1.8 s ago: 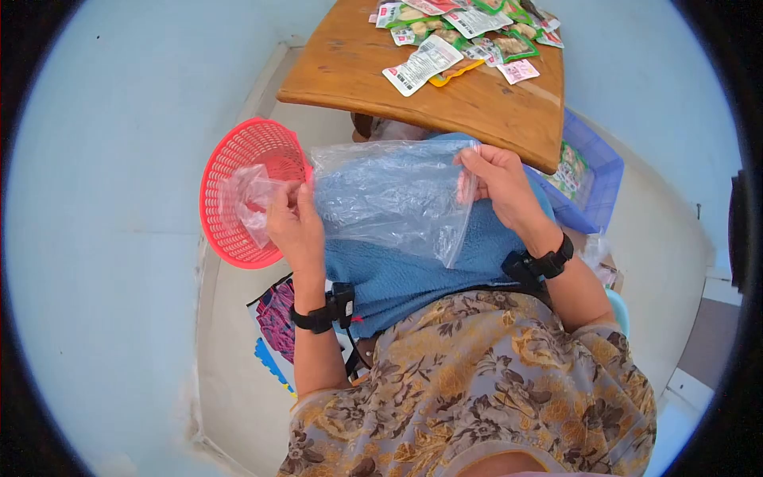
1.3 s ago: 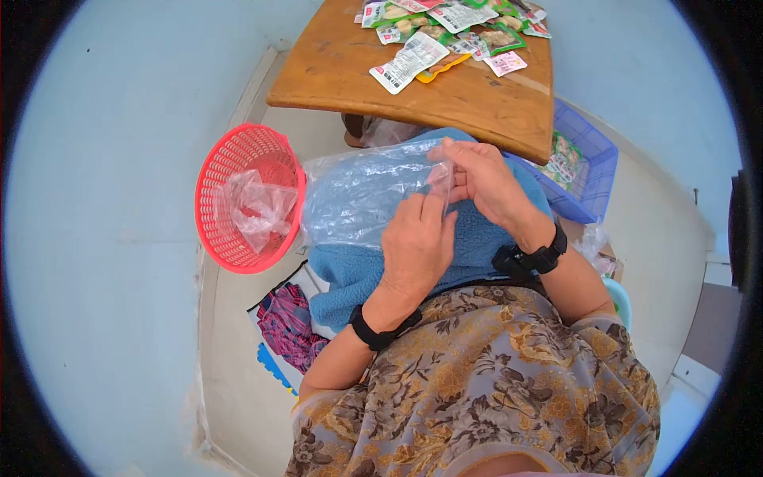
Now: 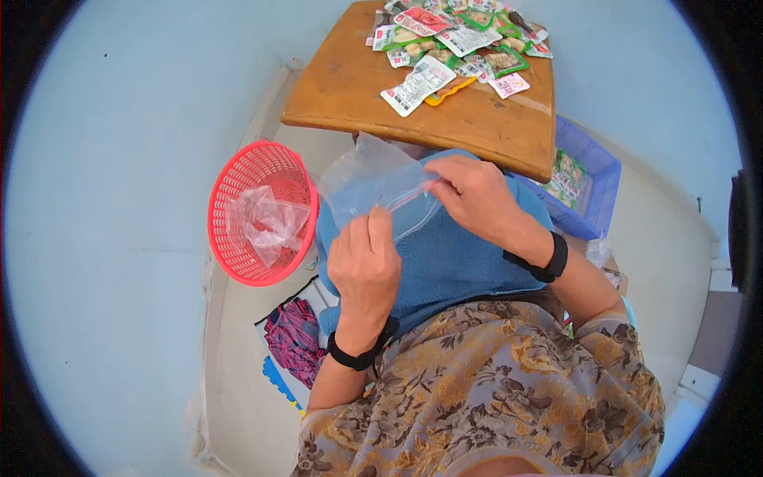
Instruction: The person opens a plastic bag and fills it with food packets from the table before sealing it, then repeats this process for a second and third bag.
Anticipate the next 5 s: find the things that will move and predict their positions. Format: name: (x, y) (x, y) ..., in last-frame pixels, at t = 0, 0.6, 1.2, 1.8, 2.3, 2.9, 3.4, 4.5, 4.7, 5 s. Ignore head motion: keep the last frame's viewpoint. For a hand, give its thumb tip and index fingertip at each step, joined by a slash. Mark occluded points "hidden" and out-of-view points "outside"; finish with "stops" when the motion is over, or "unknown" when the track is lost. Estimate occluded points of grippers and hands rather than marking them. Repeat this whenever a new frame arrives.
clear plastic zip bag: (376, 188) (381, 165) (279, 36) (331, 62) (320, 70) (325, 70) (324, 72) stops
white and purple food packet: (418, 86) (418, 86) (418, 86) (418, 86) (416, 86) (407, 89) (386, 60) (414, 56) (410, 50) (388, 68)
left hand: (383, 217)/(378, 215) (378, 201)/(370, 190) (280, 46)/(279, 33) (325, 50)/(323, 50) (323, 64)/(320, 62) (333, 65)/(330, 63) (330, 69)/(327, 68) (329, 69)/(327, 68) (332, 70)/(331, 70) (339, 66)/(338, 65)
right hand: (432, 184)/(435, 172) (424, 155)/(428, 154) (323, 10)/(323, 11) (362, 50)/(365, 50) (420, 47)/(433, 47) (420, 69)/(424, 60) (407, 42)/(398, 37) (429, 31)/(430, 44) (432, 18)/(428, 26) (403, 35)/(399, 40)

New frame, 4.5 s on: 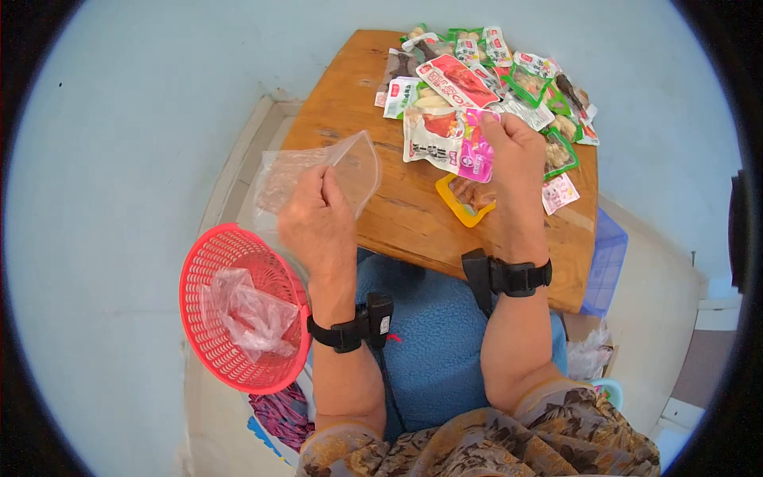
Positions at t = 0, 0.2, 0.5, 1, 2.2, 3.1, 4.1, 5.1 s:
clear plastic zip bag: (316, 182) (313, 182) (312, 178) (326, 180) (346, 183) (339, 193) (329, 196) (323, 192)
white and purple food packet: (449, 143) (451, 145) (415, 169) (348, 192) (314, 214) (309, 216) (306, 214) (302, 215)
white and purple food packet: (527, 113) (527, 113) (527, 113) (527, 113) (517, 114) (451, 184) (419, 189) (452, 158)
left hand: (328, 172)/(324, 167) (333, 171)/(330, 169) (343, 167)/(341, 163) (395, 167)/(391, 162) (385, 169)/(382, 167) (379, 169)/(376, 166) (372, 170)/(372, 172) (361, 165)/(360, 165)
right hand: (483, 118)/(481, 138) (502, 109)/(492, 121) (452, 131)/(444, 136) (383, 174)/(372, 171) (509, 144)/(510, 116) (468, 126)/(460, 126) (422, 184)/(426, 181) (485, 129)/(475, 128)

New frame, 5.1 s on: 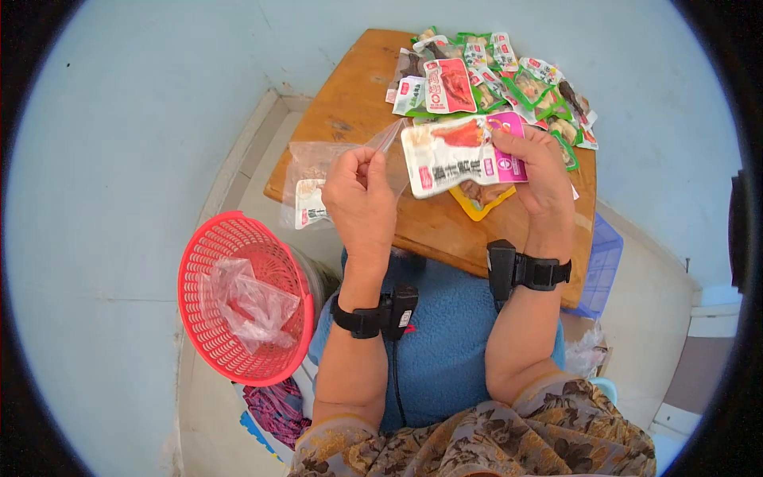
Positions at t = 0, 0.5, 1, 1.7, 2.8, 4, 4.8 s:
clear plastic zip bag: (337, 179) (339, 178) (339, 178) (368, 173) (381, 167) (361, 171) (356, 170)
white and purple food packet: (314, 203) (319, 202) (320, 205) (337, 196) (339, 189) (323, 197) (320, 196)
white and purple food packet: (463, 153) (406, 162) (346, 161) (351, 153) (365, 146) (348, 152) (340, 152)
red and white food packet: (449, 86) (449, 86) (449, 86) (449, 86) (452, 82) (447, 75) (432, 71)
left hand: (377, 155)/(375, 155) (403, 157)/(399, 150) (413, 162)/(409, 153) (422, 167)/(420, 159) (406, 164)/(403, 157) (397, 159)/(391, 154) (392, 159)/(389, 156)
right hand: (496, 126)/(486, 125) (433, 144)/(421, 144) (389, 154)/(378, 154) (403, 148)/(397, 160) (445, 122)/(458, 93) (508, 136)/(512, 133) (445, 92)/(454, 62)

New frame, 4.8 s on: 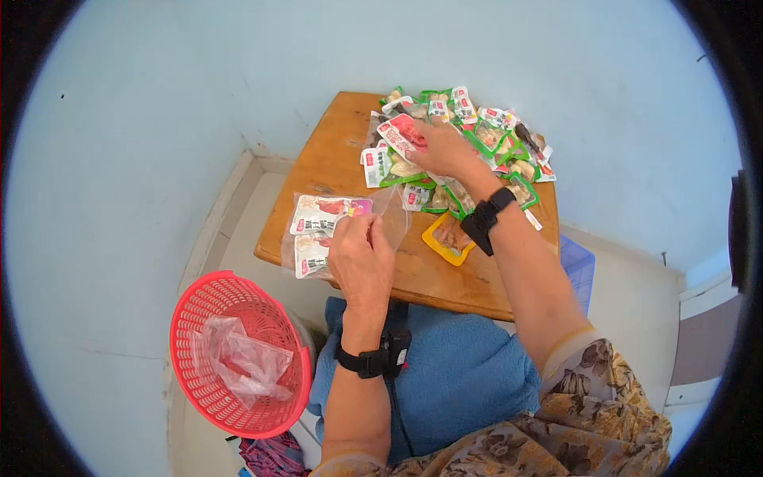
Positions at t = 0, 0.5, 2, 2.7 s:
white and purple food packet: (314, 255) (315, 253) (325, 247) (327, 245)
white and purple food packet: (329, 215) (326, 212) (342, 207) (340, 203)
red and white food packet: (403, 136) (378, 165) (383, 159) (383, 159)
large green packet with pale slices: (391, 167) (375, 191) (397, 179) (397, 179)
small green snack packet: (489, 132) (489, 132) (491, 191) (478, 191)
left hand: (374, 219)/(371, 216) (377, 219)/(373, 218) (384, 217)/(379, 215) (389, 215)/(387, 212)
right hand: (414, 152)/(420, 123) (406, 187)/(389, 180) (490, 189)/(486, 181) (457, 143)/(451, 119)

